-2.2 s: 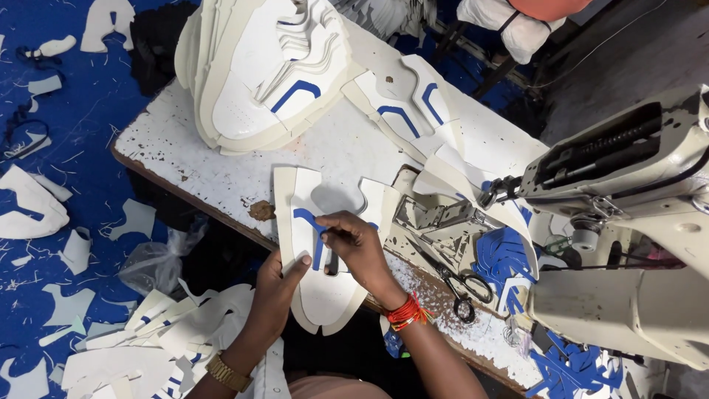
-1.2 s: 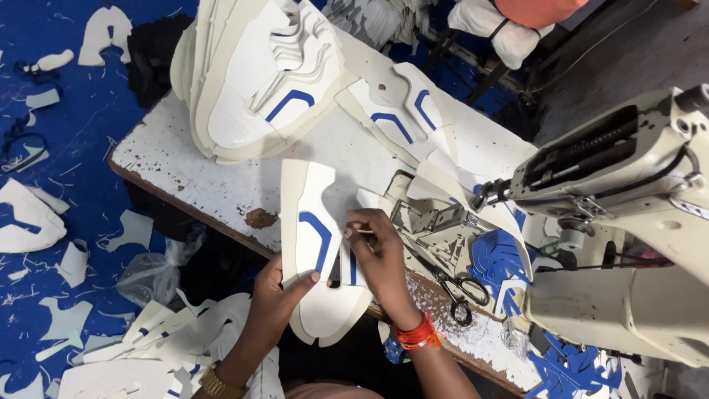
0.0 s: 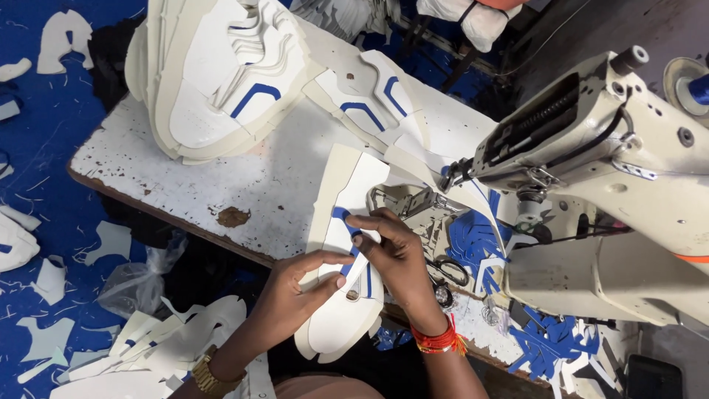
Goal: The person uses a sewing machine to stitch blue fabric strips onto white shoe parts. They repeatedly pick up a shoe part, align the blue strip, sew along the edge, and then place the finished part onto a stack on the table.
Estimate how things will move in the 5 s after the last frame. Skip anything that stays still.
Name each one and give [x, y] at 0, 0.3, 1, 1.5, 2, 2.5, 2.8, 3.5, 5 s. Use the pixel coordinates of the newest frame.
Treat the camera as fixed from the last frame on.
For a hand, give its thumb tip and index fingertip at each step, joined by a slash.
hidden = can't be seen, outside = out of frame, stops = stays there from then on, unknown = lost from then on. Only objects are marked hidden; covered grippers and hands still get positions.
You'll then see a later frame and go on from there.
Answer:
white shoe upper: [348, 257] [354, 262] [380, 270] [387, 245] [389, 222] [386, 194] [388, 198] [407, 220] [444, 225]
blue fabric strip: [354, 237] [365, 241] [408, 258] [433, 242] [439, 210] [435, 195] [435, 196] [449, 190] [463, 175]
left hand: [342, 281]/[352, 261] [349, 285]/[359, 267] [368, 296]/[386, 289] [385, 250]/[407, 249] [393, 212]/[411, 215] [392, 184]/[407, 194] [393, 185]/[407, 196] [413, 207]/[428, 202] [443, 216]/[449, 199]
right hand: [355, 242]/[347, 220] [366, 247]/[359, 226] [403, 258]/[399, 236] [439, 251]/[440, 226] [441, 222]/[439, 206] [429, 217]/[443, 191] [419, 220]/[443, 191] [435, 221]/[447, 190] [518, 263]/[487, 247]

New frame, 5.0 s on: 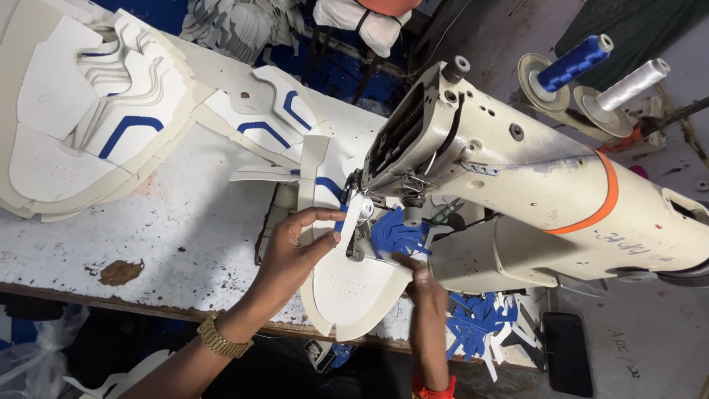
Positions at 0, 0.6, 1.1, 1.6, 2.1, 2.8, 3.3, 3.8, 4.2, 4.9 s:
white shoe upper: [346, 246] [357, 239] [355, 220] [352, 206] [336, 208] [336, 208] [336, 208] [336, 208] [336, 208] [343, 215]
blue fabric strip: [339, 199] [338, 199] [339, 177] [334, 160] [319, 178] [319, 178] [319, 178] [319, 178] [319, 178] [329, 202]
white shoe upper: [271, 174] [271, 174] [271, 174] [271, 174] [271, 166] [226, 153] [220, 157] [219, 161] [217, 145] [239, 100]
black metal scissors: hidden hidden hidden hidden hidden [331, 296] [295, 260] [291, 257] [297, 258] [344, 287]
left hand: [339, 239]/[345, 220] [342, 241]/[345, 219] [346, 218]/[337, 212] [346, 214]/[335, 192] [317, 168]/[314, 160] [293, 199]/[287, 197] [283, 210]/[279, 207] [284, 208]/[279, 207] [269, 190]/[269, 173] [335, 190]/[344, 184]
right hand: [423, 270]/[398, 257] [380, 267]/[389, 250] [383, 239]/[391, 224] [395, 223]/[413, 198] [375, 311]/[370, 278] [322, 329]/[338, 282] [292, 300]/[300, 245] [287, 300]/[298, 246] [292, 299]/[304, 242] [348, 326]/[346, 294]

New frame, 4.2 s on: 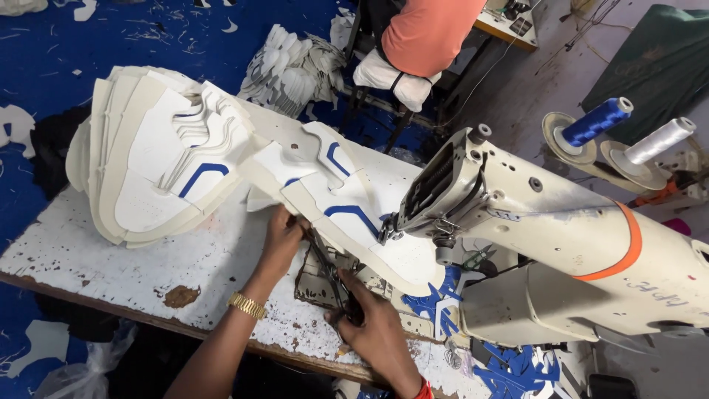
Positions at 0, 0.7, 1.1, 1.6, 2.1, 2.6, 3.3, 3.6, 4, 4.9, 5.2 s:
white shoe upper: [368, 235] [378, 242] [342, 260] [357, 255] [366, 255] [368, 244] [363, 242] [363, 236] [366, 234] [373, 219] [378, 200]
blue fabric strip: [358, 213] [362, 232] [329, 260] [348, 271] [363, 278] [364, 261] [368, 252] [368, 251] [368, 245] [378, 226] hidden
white shoe upper: [271, 177] [293, 143] stops
black metal scissors: [335, 279] [376, 310] hidden hidden hidden hidden hidden hidden hidden hidden hidden
left hand: [310, 218]/[311, 203] [371, 220]/[378, 214] [355, 247]/[359, 230] [358, 256]/[356, 231] [360, 276]/[355, 240] [361, 252]/[358, 226] [360, 237]/[360, 212] [360, 263]/[345, 226] [359, 246]/[354, 221] [373, 214]/[385, 208] [361, 210]/[359, 206]
right hand: [329, 318]/[342, 266] [380, 349]/[378, 317] [378, 286]/[379, 247] [378, 268]/[377, 233] [390, 288]/[380, 260] [389, 271]/[383, 241] [395, 277]/[387, 236] [392, 285]/[387, 241] [389, 275]/[388, 236] [381, 272]/[388, 234] [388, 265]/[389, 231]

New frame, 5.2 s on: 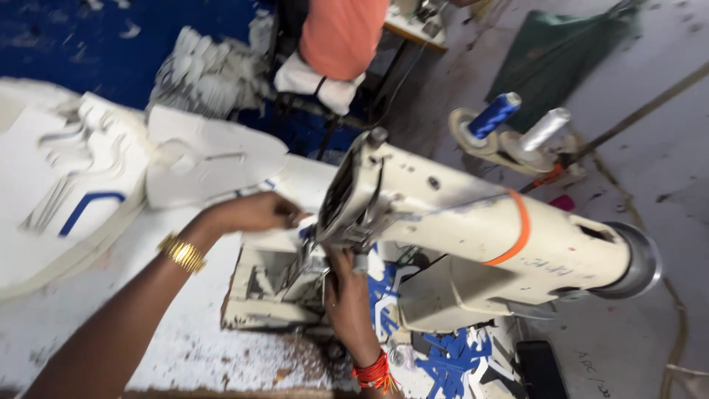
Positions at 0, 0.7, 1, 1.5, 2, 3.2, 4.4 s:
white shoe upper: [310, 216] [292, 232] stops
white shoe upper: [61, 188] [61, 188] [61, 188] [61, 188] [67, 193] [199, 327] [199, 353]
left hand: [300, 224]/[300, 220] [97, 258]/[55, 211] [76, 260]/[48, 212] [75, 232]/[28, 209] [51, 228]/outside [166, 345]/[169, 331] [170, 370]/[169, 350]
right hand: [333, 279]/[330, 244] [312, 328]/[314, 321] [329, 340]/[331, 331] [347, 342]/[346, 327] [344, 348]/[342, 324] [342, 280]/[353, 274] [212, 345]/[207, 330]

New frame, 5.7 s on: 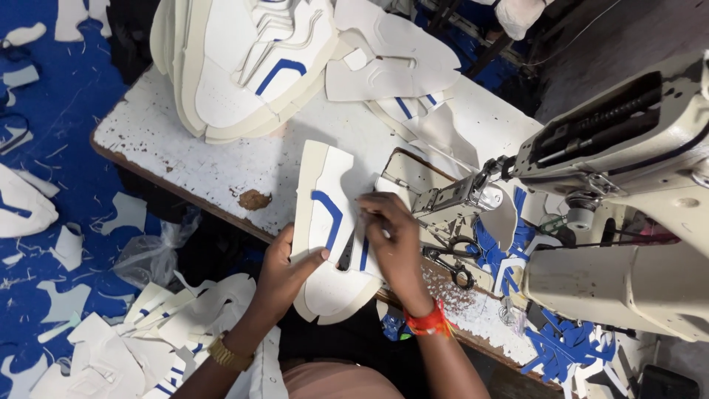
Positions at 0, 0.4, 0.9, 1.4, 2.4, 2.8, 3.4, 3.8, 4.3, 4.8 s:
white shoe upper: [341, 238] [358, 241] [359, 241] [364, 244] [370, 248] [375, 254] [402, 269] [411, 228] [411, 205] [413, 182]
blue fabric strip: [333, 216] [362, 224] [366, 225] [371, 224] [383, 231] [396, 236] [431, 268] [447, 222] [447, 201] [448, 192]
left hand: [327, 251]/[321, 232] [347, 262]/[341, 239] [349, 261]/[333, 214] [357, 264]/[366, 251] [365, 275]/[377, 260] [370, 279]/[386, 265] [396, 282]/[414, 277] [415, 223]/[431, 223] [419, 191]/[432, 197] [424, 171]/[434, 182]
right hand: [367, 217]/[359, 202] [364, 227]/[386, 191] [369, 231]/[388, 197] [372, 231]/[368, 211] [387, 232]/[379, 213] [396, 238]/[392, 212] [440, 268]/[448, 242] [458, 227]/[465, 207] [463, 209]/[469, 190] [453, 213]/[477, 182]

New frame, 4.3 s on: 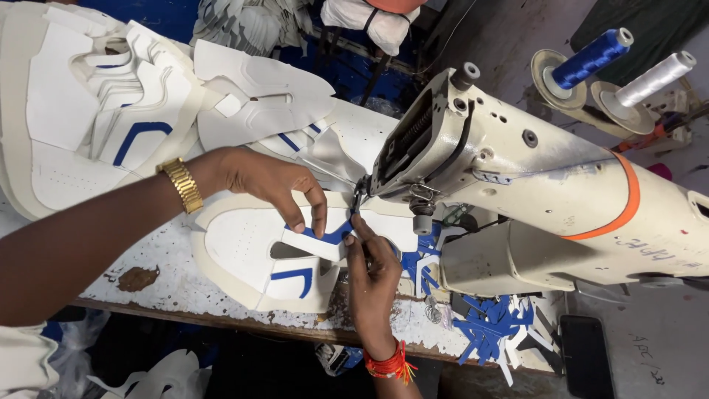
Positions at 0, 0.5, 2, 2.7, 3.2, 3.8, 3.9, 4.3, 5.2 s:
white shoe upper: [332, 164] [332, 164] [332, 164] [332, 164] [332, 164] [332, 164] [332, 164] [332, 164] [318, 151]
white shoe upper: [299, 249] [294, 226] [333, 244] [361, 247] [374, 247] [372, 235] [372, 234] [374, 220] [366, 217]
blue fabric strip: [333, 236] [331, 227] [345, 196] [350, 205] [351, 207] [350, 196] [352, 193] [357, 177] [361, 179]
left hand: [299, 235]/[317, 236] [300, 215]/[317, 220] [334, 236]/[343, 224] [352, 247]/[356, 227] [351, 249]/[354, 224] [355, 241]/[357, 221] [356, 235]/[354, 221] [359, 221]/[347, 215] [330, 173]/[342, 165]
right hand: [351, 240]/[356, 218] [340, 246]/[357, 211] [352, 246]/[354, 213] [401, 286]/[398, 249] [434, 278]/[427, 244] [391, 272]/[409, 236] [391, 267]/[408, 233] [394, 243]/[408, 213] [380, 297]/[378, 280]

